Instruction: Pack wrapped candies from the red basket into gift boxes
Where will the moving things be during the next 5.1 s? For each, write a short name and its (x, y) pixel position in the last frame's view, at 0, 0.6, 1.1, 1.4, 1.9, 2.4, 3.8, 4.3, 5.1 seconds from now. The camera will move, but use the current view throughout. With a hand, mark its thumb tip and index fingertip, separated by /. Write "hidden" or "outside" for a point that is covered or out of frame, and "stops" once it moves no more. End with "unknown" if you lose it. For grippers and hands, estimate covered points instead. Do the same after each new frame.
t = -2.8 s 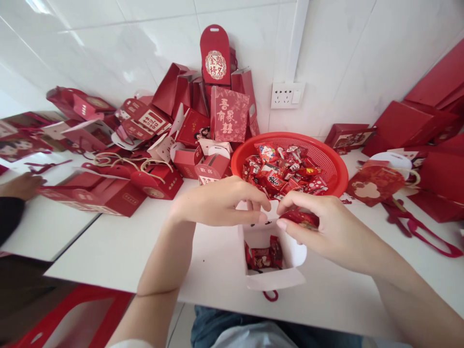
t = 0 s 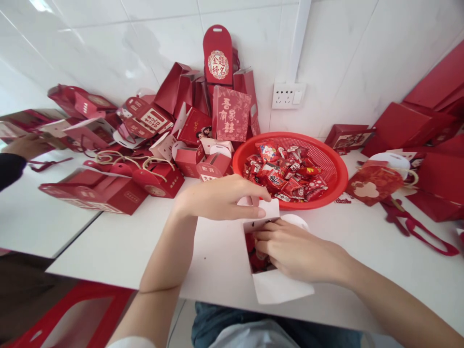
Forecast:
small red gift box with cord handle: (270, 253) (268, 248) (267, 251) (269, 248) (277, 241) (285, 246) (277, 247) (277, 248) (279, 253)
left hand: (266, 213)/(272, 206) (260, 205)/(263, 206) (258, 203)/(260, 199) (254, 204)/(263, 203) (270, 191)/(279, 196) (269, 197)/(278, 202) (268, 246)/(255, 239) (270, 244)/(266, 229) (280, 259)/(287, 237)

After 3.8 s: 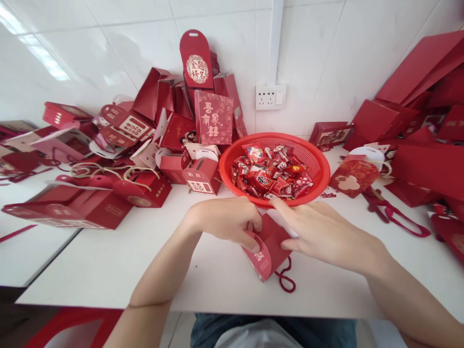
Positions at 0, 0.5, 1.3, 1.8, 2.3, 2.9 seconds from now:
small red gift box with cord handle: (267, 247) (267, 249) (269, 254) (267, 254) (268, 256) (288, 247)
left hand: (257, 248)/(243, 243) (259, 246)/(254, 231) (269, 259)/(276, 236) (268, 256)/(269, 230) (267, 251)/(266, 226) (266, 209)/(275, 192)
right hand: (288, 241)/(276, 217) (286, 268)/(279, 249) (313, 258)/(302, 236) (296, 249)/(302, 253) (280, 249)/(289, 238) (328, 190)/(303, 181)

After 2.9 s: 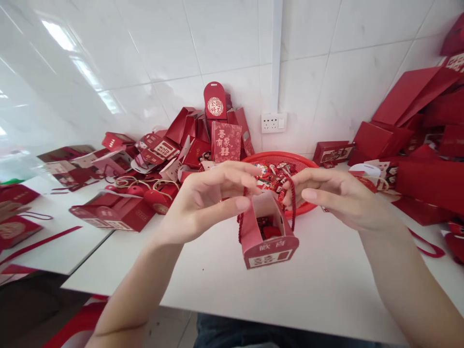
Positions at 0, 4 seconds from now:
small red gift box with cord handle: (267, 232) outside
right hand: (297, 192)/(285, 188) (414, 141)/(415, 139)

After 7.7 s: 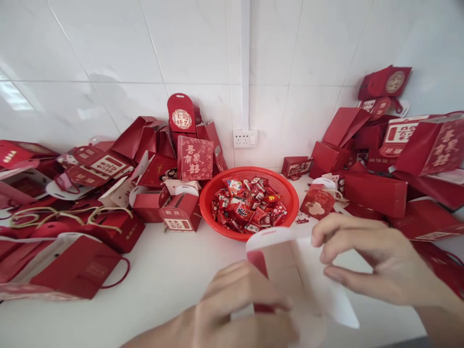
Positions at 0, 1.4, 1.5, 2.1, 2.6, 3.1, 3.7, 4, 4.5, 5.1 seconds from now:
larger gift box with white interior and slotted flap: (297, 285) (254, 284) stops
right hand: (321, 263)/(327, 267) (277, 216)/(278, 219) (263, 206)/(263, 207) (263, 229)/(260, 223) (258, 204)/(258, 206) (257, 192)/(262, 197) (257, 188)/(254, 191) (257, 204)/(253, 191) (257, 200)/(257, 190) (257, 198)/(257, 184)

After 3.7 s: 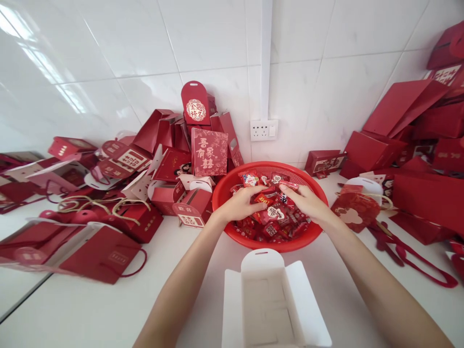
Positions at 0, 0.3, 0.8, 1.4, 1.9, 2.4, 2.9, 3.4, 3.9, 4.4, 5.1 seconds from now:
red snack packet with black character: (289, 189) (287, 192) (290, 189) (292, 185) (290, 183) (281, 199) (276, 195) (280, 194) (279, 195) (288, 196) (284, 191)
red candy with white patterned label: (274, 213) (274, 209) (276, 206) (274, 204) (271, 193) hidden hidden hidden hidden hidden (276, 200)
left hand: (267, 205)/(273, 190) (267, 202)/(271, 186) (265, 200)/(270, 194) (273, 208)/(272, 208) (269, 197)/(268, 193) (259, 185)/(266, 183) (268, 192)/(266, 196) (275, 204)/(271, 206) (275, 202)/(268, 209) (268, 197)/(266, 184) (273, 203)/(269, 187)
right hand: (276, 187)/(273, 190) (275, 207)/(271, 190) (276, 203)/(276, 190) (276, 200)/(276, 183) (279, 191)/(276, 189) (274, 212)/(275, 205) (276, 200)/(282, 193) (281, 193)/(284, 189) (278, 199)/(278, 189) (284, 188)/(287, 187) (278, 206)/(276, 190)

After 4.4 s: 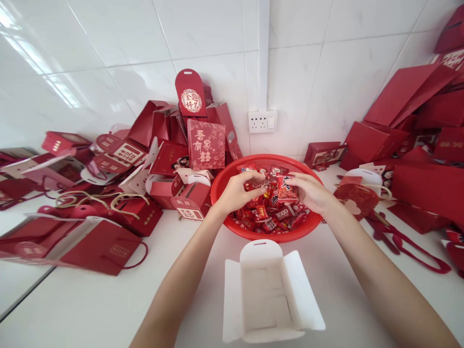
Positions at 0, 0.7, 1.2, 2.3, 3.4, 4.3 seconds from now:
red snack packet with black character: (286, 189) (283, 183) (287, 181) (278, 192) (290, 184) (293, 184)
red candy with white patterned label: hidden (274, 192) (273, 200) (272, 207) hidden hidden
left hand: (267, 189)/(265, 177) (271, 195)/(268, 179) (269, 197)/(269, 184) (270, 192)/(271, 194) (257, 197)/(265, 195) (266, 182)/(268, 182)
right hand: (283, 180)/(285, 179) (277, 198)/(275, 182) (279, 184)/(278, 177) (274, 203)/(270, 193) (280, 185)/(280, 182) (280, 183)/(280, 182)

